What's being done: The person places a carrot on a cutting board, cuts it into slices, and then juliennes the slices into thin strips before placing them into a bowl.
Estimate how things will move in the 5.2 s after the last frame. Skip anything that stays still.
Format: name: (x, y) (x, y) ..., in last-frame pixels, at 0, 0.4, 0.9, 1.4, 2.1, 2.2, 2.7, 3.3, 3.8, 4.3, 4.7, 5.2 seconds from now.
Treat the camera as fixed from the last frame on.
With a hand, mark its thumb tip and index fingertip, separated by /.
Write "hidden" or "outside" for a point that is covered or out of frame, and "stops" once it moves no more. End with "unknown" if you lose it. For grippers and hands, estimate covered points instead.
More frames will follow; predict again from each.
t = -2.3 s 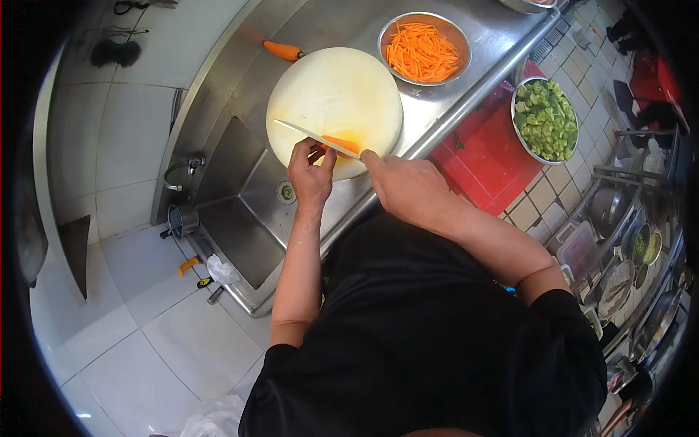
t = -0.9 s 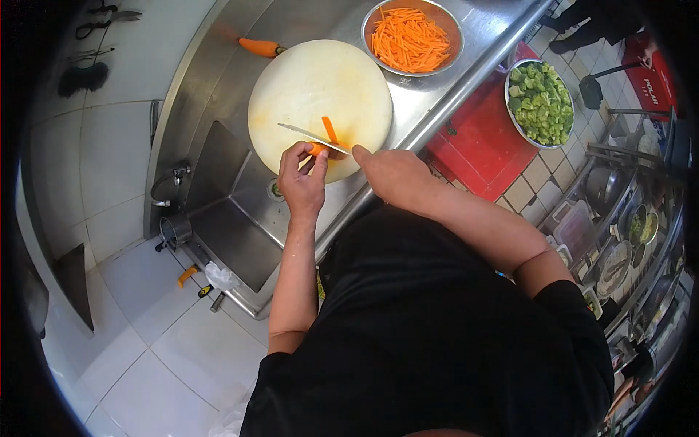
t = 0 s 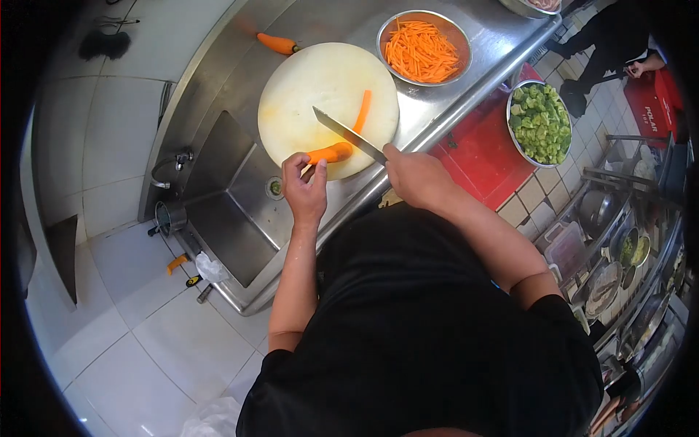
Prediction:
steel cleaver: (352, 135) (396, 126) (414, 142) (413, 142) (349, 153) (346, 154) (345, 151) (341, 154) (345, 155) (332, 149) (331, 150) (321, 148)
large peeled carrot: (329, 154) (296, 138) (311, 112) stops
long thin carrot slice: (363, 111) (360, 122) (360, 122) (326, 152) (323, 172) (320, 172) (313, 173) stops
left hand: (322, 163)/(307, 157) (284, 124)/(272, 124) (361, 128)/(348, 118) (346, 153)/(341, 151) (336, 157)/(320, 149) (336, 157)/(320, 150) (336, 157)/(321, 150) (334, 155)/(322, 149) (331, 155)/(324, 147) (334, 156)/(329, 149) (332, 154)/(328, 149) (326, 152)/(325, 149)
right hand: (393, 165)/(398, 161) (429, 161)/(432, 155) (441, 173)/(443, 166) (441, 173)/(445, 170) (399, 173)/(398, 165) (397, 172)/(395, 165) (394, 169)/(394, 162) (384, 173)/(386, 168) (386, 174)/(390, 169) (374, 165)/(378, 160) (375, 166)/(379, 161) (362, 162)/(366, 157)

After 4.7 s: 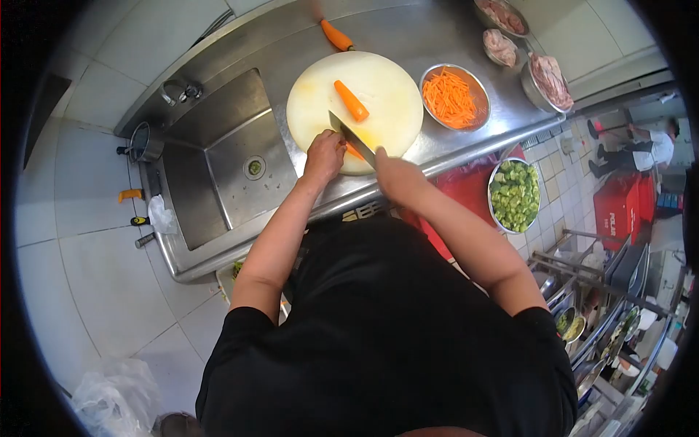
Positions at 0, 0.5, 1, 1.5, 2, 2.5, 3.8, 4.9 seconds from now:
steel cleaver: (354, 141) (349, 135) (354, 144) (358, 150) (350, 140) (377, 160) (411, 156) (500, 179)
long thin carrot slice: (354, 152) (350, 149) (350, 151) (348, 152) (348, 152) (356, 140) (381, 131) (357, 147)
left hand: (345, 149)/(343, 143) (339, 144)/(339, 141) (341, 146)/(339, 142) (341, 147)/(339, 143) (341, 147)/(340, 143) (352, 151)/(337, 153) (386, 131)/(376, 124) (356, 141)/(364, 137)
right hand: (387, 170)/(390, 168) (380, 161)/(383, 159) (383, 168)/(385, 165) (387, 180)/(389, 176) (384, 166)/(386, 162) (402, 181)/(408, 167) (432, 185)/(429, 186) (499, 205)/(496, 211)

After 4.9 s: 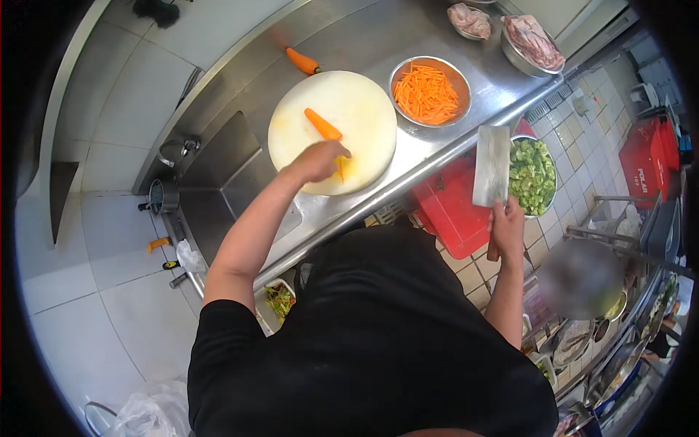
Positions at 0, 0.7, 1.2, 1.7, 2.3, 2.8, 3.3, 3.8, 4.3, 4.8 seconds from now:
steel cleaver: (491, 168) (469, 171) (473, 186) (459, 180) (403, 174) (384, 173) (386, 173) (369, 173) (356, 162) (353, 162)
large peeled carrot: (324, 127) (324, 127) (324, 127) (324, 127) (337, 162) (328, 168) (339, 162) stops
long thin carrot slice: (340, 168) (362, 143) hidden hidden hidden hidden hidden hidden hidden hidden
left hand: (336, 163)/(345, 157) (359, 152)/(351, 149) (348, 154)/(345, 152) (390, 122)/(386, 107) (329, 171)/(333, 150) (325, 172)/(332, 159) (332, 166)/(342, 154) (343, 180)/(338, 158) (351, 177)/(342, 156) (352, 178)/(343, 156)
right hand: (496, 198)/(494, 204) (477, 203)/(477, 207) (477, 218)/(476, 219) (468, 214)/(468, 216) (427, 208)/(432, 205) (407, 199)/(408, 191) (407, 202)/(409, 196) (393, 203)/(398, 199) (389, 198)/(393, 193) (392, 199)/(392, 193)

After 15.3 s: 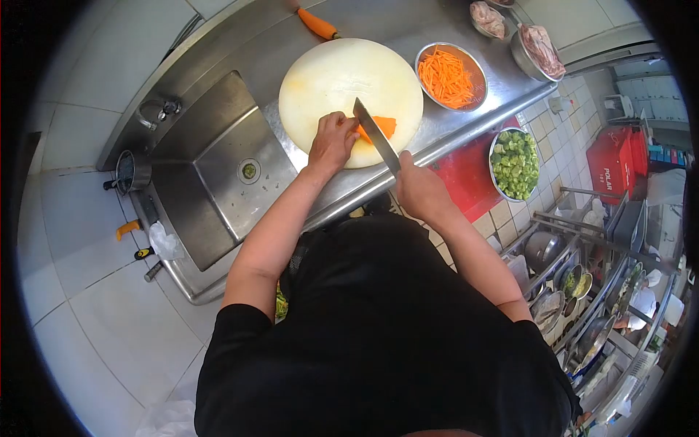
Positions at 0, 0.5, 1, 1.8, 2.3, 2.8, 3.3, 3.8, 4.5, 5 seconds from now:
right hand: (407, 175)/(410, 169) (400, 172)/(400, 165) (404, 175)/(408, 168) (395, 167)/(395, 157) (396, 162)/(396, 152) (409, 180)/(409, 171) (401, 176)/(401, 168) (404, 176)/(406, 168) (400, 165)/(403, 158) (405, 175)/(405, 169)

